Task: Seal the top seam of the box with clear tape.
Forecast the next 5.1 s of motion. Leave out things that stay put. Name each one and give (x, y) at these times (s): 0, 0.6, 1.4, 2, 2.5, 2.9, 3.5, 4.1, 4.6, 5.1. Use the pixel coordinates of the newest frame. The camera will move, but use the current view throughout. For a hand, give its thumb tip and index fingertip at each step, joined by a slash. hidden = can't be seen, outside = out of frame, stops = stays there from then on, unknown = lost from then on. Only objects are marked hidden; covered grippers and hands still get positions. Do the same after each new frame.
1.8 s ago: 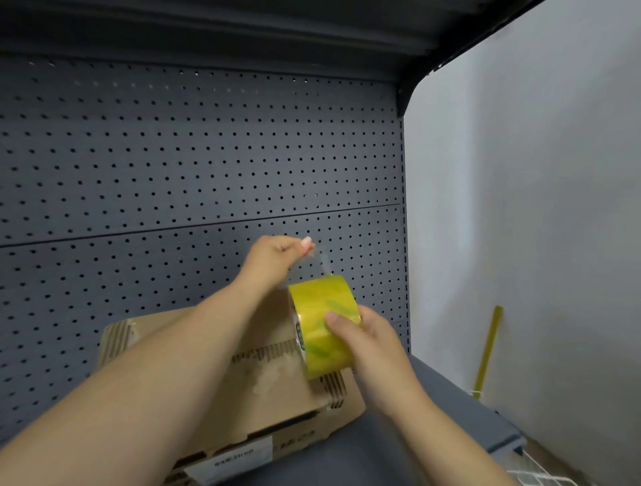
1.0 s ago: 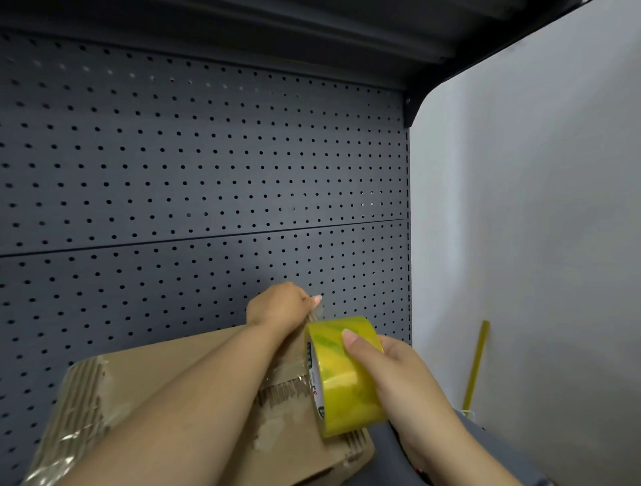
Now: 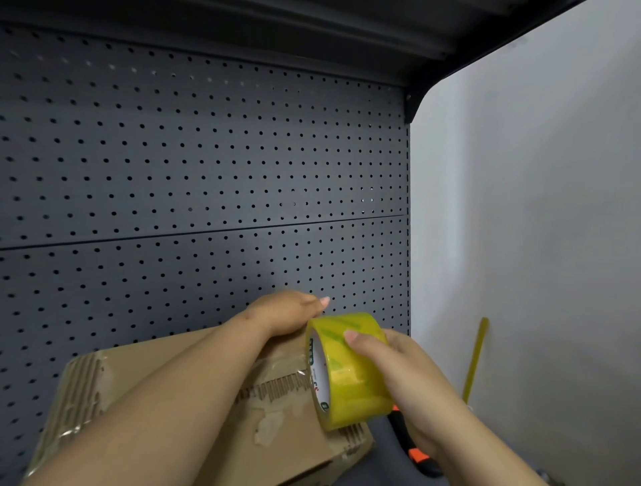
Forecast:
yellowish roll of clear tape: (349, 371) (387, 453) outside outside outside outside outside outside outside outside
left hand: (326, 297)/(323, 318) (321, 309)/(305, 327) (284, 313)/(280, 321) (297, 318)/(301, 327) (298, 333)/(301, 320) (314, 386)/(298, 382) (327, 433)/(309, 418) (322, 431)/(320, 416) (317, 438)/(307, 444) (321, 444)/(305, 443)
right hand: (343, 335)/(334, 350) (372, 405)/(387, 425) (353, 436)/(346, 484) (333, 459)/outside (329, 458)/outside (329, 476)/outside (346, 480)/outside outside (339, 479)/outside (350, 485)/outside

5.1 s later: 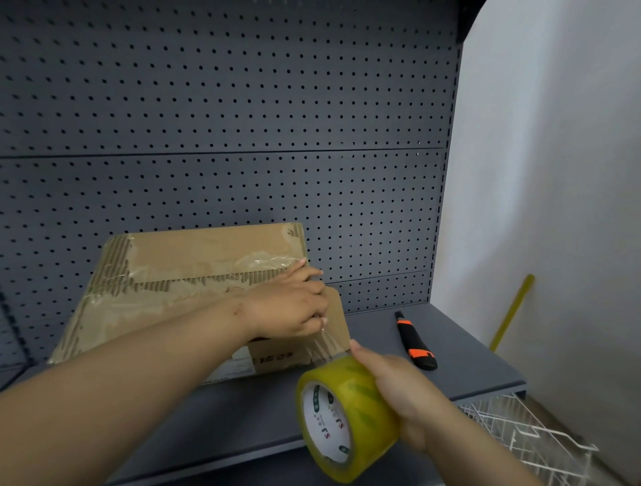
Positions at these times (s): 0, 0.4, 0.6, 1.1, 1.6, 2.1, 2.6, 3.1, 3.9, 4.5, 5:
yellowish roll of clear tape: (348, 418) (341, 381) (338, 386) (338, 402) (328, 395) (320, 391) (320, 388) (316, 391) (315, 391) (311, 388) (309, 378)
black and orange utility knife: (415, 342) (415, 342) (415, 342) (415, 342) (415, 342) (412, 346) (372, 302) (366, 339) (377, 333) (425, 321) (377, 354)
left hand: (328, 314)/(317, 315) (334, 283)/(322, 289) (332, 295)/(320, 274) (309, 354)/(298, 362) (327, 349)/(299, 334) (313, 349)/(317, 345) (305, 341)/(317, 338) (305, 340)/(313, 343) (307, 342)/(316, 343) (298, 339)/(310, 337) (297, 328)/(307, 328)
right hand: (344, 338)/(335, 372) (339, 315)/(332, 342) (338, 322)/(331, 354) (339, 338)/(327, 363) (362, 324)/(338, 361) (409, 349)/(412, 337) (397, 310)/(387, 304) (377, 332)/(379, 335) (386, 323)/(389, 329) (431, 313)/(434, 317) (374, 335)/(385, 324)

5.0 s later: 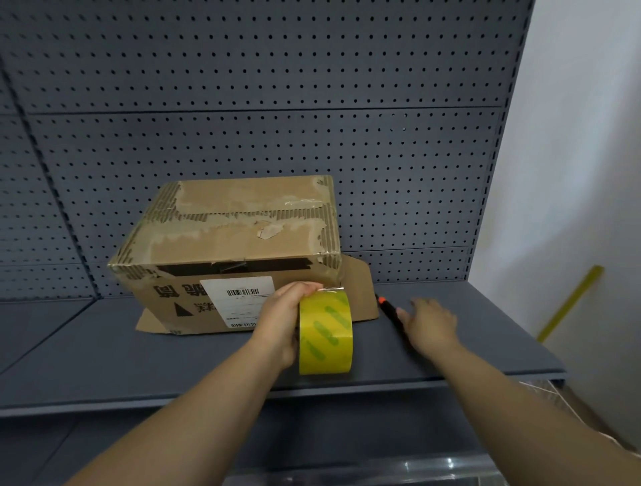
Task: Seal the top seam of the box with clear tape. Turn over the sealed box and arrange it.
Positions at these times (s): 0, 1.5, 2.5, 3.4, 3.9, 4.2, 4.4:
yellowish roll of clear tape: (324, 332) (299, 345) (278, 195) (430, 295) (425, 293) stops
brown cardboard box: (238, 255) (238, 255) (238, 255) (238, 255) (239, 259) (245, 261) (250, 261)
left hand: (317, 284)/(326, 285) (317, 298)/(326, 299) (249, 154)/(281, 153) (298, 172)/(314, 174) (229, 172)/(239, 175) (117, 232)/(149, 238) (101, 242)/(146, 244)
right hand: (398, 303)/(412, 294) (324, 265)/(316, 244) (291, 222)/(289, 205) (403, 264)/(411, 257) (303, 231)/(314, 224) (321, 235)/(338, 214) (326, 240)/(342, 221)

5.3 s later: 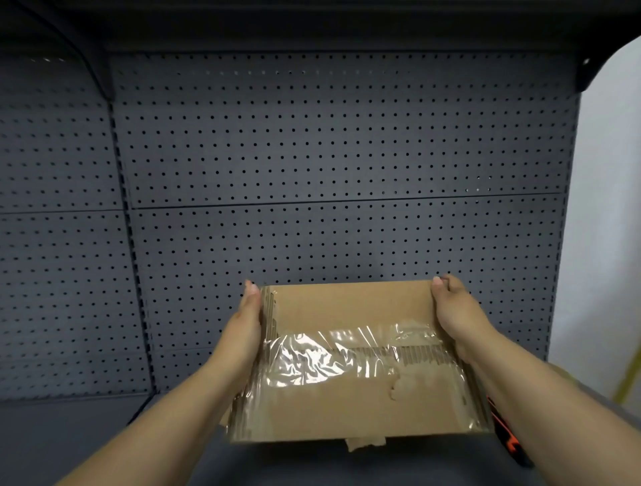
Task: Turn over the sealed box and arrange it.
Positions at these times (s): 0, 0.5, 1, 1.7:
brown cardboard box: (358, 361) (341, 422) (339, 343) (332, 358)
left hand: (254, 281)/(268, 290) (232, 323)/(242, 343) (240, 382)/(218, 327) (215, 337)/(251, 345)
right hand: (438, 276)/(435, 273) (439, 308)/(431, 322) (463, 401)/(450, 335) (391, 348)/(421, 350)

